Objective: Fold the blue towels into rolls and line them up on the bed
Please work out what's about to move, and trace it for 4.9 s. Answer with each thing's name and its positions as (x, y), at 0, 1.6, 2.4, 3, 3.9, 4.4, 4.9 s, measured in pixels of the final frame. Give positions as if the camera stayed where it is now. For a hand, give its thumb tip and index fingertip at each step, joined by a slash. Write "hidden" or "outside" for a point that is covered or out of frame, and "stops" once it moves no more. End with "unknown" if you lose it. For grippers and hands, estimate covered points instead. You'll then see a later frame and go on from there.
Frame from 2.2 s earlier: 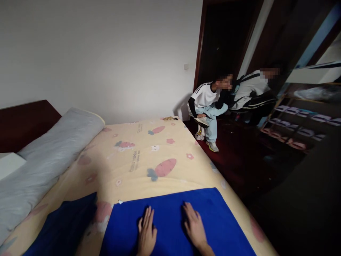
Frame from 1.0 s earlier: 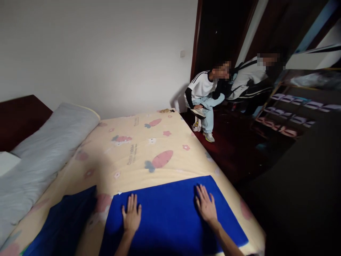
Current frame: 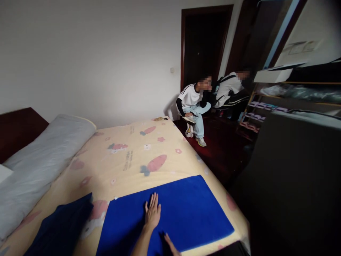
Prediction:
blue towel: (165, 215) (158, 203) (144, 213) (152, 202) (163, 213) (164, 215) (165, 217)
left hand: (157, 205)/(157, 195) (136, 169)/(136, 173) unknown
right hand: (160, 244)/(158, 231) (183, 210)/(182, 215) (178, 177)/(175, 168) (173, 167)/(177, 169) (203, 240)/(200, 242) (204, 247)/(200, 245) (199, 240)/(197, 239)

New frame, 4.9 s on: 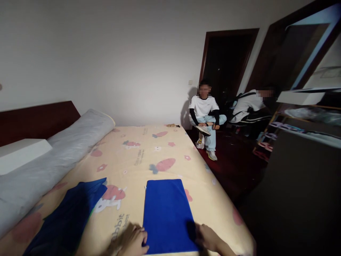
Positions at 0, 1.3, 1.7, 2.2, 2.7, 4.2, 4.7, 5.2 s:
left hand: (145, 250)/(147, 245) (150, 239)/(156, 229) (162, 239)/(167, 222) (162, 238)/(167, 222) (149, 246)/(155, 226) unknown
right hand: (200, 241)/(197, 240) (190, 239)/(182, 228) (172, 237)/(165, 223) (172, 238)/(165, 223) (191, 239)/(186, 225) (185, 218)/(182, 208) (169, 194)/(167, 185) (175, 191)/(175, 181)

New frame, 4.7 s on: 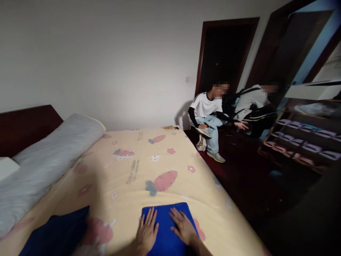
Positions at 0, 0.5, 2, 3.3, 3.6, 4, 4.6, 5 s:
blue towel: (166, 235) (166, 235) (168, 232) (170, 249) stops
left hand: (155, 225)/(158, 211) (150, 222)/(152, 208) outside outside outside outside outside outside
right hand: (172, 228)/(168, 214) (179, 220)/(178, 204) unknown

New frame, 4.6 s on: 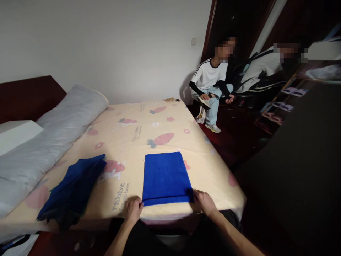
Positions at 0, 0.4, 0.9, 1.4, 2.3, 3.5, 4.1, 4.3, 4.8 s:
left hand: (141, 203)/(142, 206) (140, 203)/(143, 200) (143, 205)/(146, 204) (158, 207)/(161, 200) (158, 213)/(163, 200) (168, 210)/(167, 195) (151, 201)/(151, 191) (151, 202)/(155, 191) (148, 198)/(149, 188)
right hand: (197, 197)/(192, 196) (197, 197)/(193, 195) (196, 196)/(193, 196) (191, 198)/(190, 192) (172, 213)/(168, 200) (185, 202)/(181, 192) (179, 201)/(178, 191) (179, 200)/(178, 190) (182, 195)/(181, 187)

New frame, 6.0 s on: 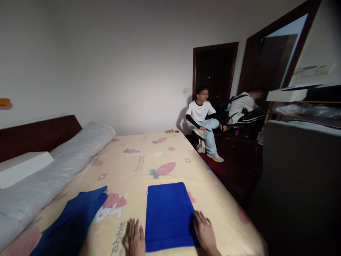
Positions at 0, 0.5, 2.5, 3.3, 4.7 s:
left hand: (140, 230)/(141, 219) (149, 225)/(149, 215) unknown
right hand: (193, 222)/(190, 214) (190, 219)/(188, 212) outside/(186, 242) (206, 244)/(197, 238) (181, 252)/(175, 244)

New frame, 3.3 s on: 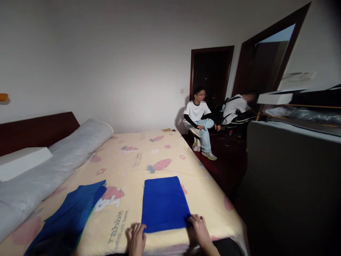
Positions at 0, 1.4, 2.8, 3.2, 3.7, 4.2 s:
left hand: (140, 237)/(147, 230) (161, 233)/(166, 228) (145, 229)/(147, 221) (154, 227)/(156, 217) (162, 224)/(165, 215) (162, 219)/(164, 209)
right hand: (195, 228)/(188, 224) (174, 235)/(169, 229) (185, 221)/(184, 214) (175, 221)/(173, 214) (167, 222)/(163, 215) (167, 220)/(164, 213)

